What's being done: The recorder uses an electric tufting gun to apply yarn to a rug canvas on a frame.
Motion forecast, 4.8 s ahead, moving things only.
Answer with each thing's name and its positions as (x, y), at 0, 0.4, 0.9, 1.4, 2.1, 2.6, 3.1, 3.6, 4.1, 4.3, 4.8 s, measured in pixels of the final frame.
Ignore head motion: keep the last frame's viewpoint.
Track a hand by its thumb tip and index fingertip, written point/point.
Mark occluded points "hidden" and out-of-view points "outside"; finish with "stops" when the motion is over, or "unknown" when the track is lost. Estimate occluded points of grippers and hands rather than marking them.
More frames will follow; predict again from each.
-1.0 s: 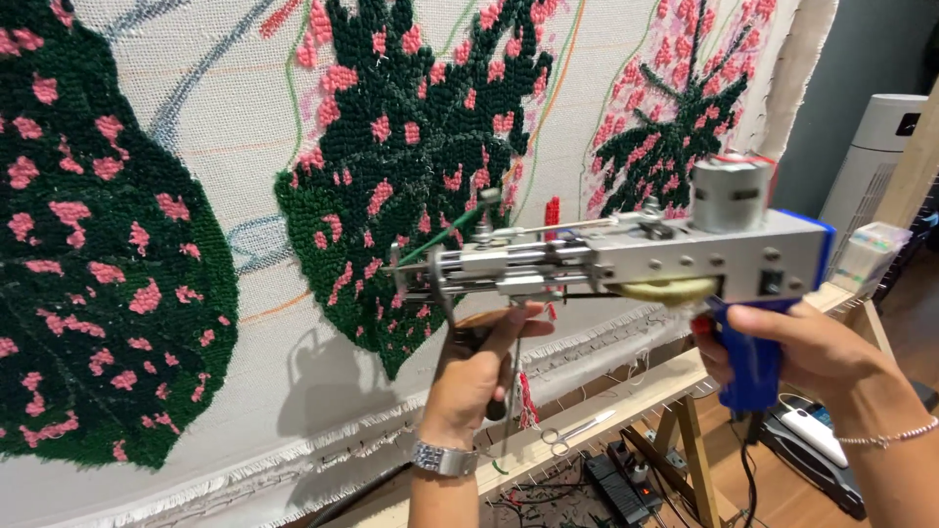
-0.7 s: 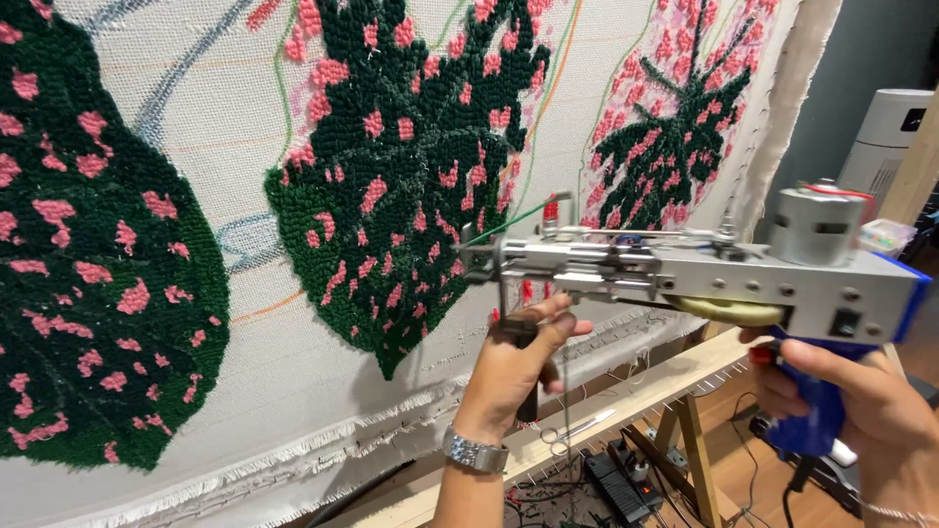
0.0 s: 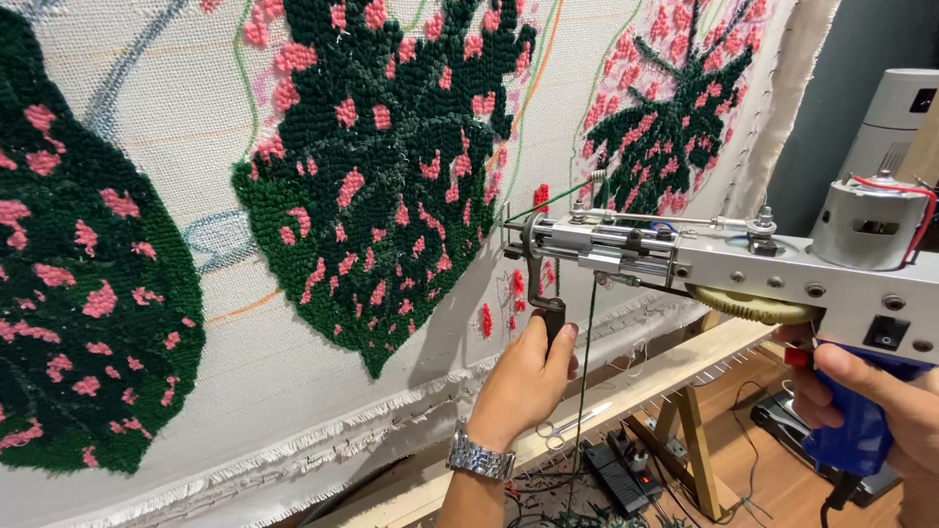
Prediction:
silver and blue electric tufting gun: (763, 276) (776, 286) (782, 282) (756, 274) (715, 268) (655, 272) (653, 264) (680, 255) (760, 262) (778, 261) (726, 276)
left hand: (569, 328)/(558, 346) (606, 330)/(594, 303) (607, 327)/(618, 334) (592, 307)/(588, 312) (540, 291)/(544, 298) (503, 281)/(509, 314) (499, 272)/(508, 304) (514, 267)/(522, 262) (606, 287)/(620, 291) (620, 305)/(625, 312) (593, 317)/(604, 316)
right hand: (824, 351)/(791, 343) (841, 354)/(790, 348) (853, 353)/(802, 352) (821, 348)/(778, 345) (767, 341)/(741, 328) (695, 350)/(689, 351) (689, 343)/(683, 347) (722, 338)/(719, 342) (833, 358)/(778, 338) (848, 356)/(786, 336) (793, 353)/(760, 342)

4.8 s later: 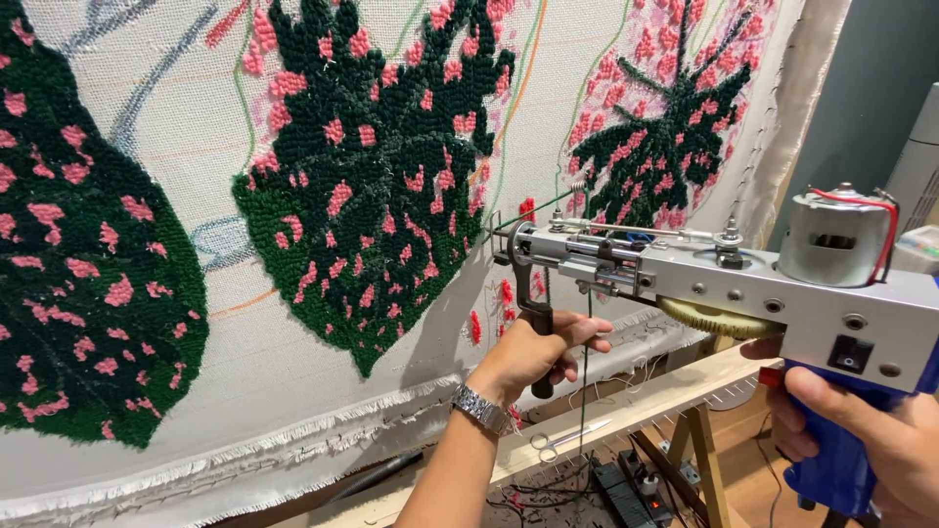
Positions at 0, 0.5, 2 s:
silver and blue electric tufting gun: (731, 290) (728, 288) (661, 265)
left hand: (594, 325)/(609, 326) (591, 324)/(603, 329) (559, 269)/(561, 261)
right hand: (798, 371)/(770, 360) (788, 367)/(761, 350) (690, 340)/(686, 340)

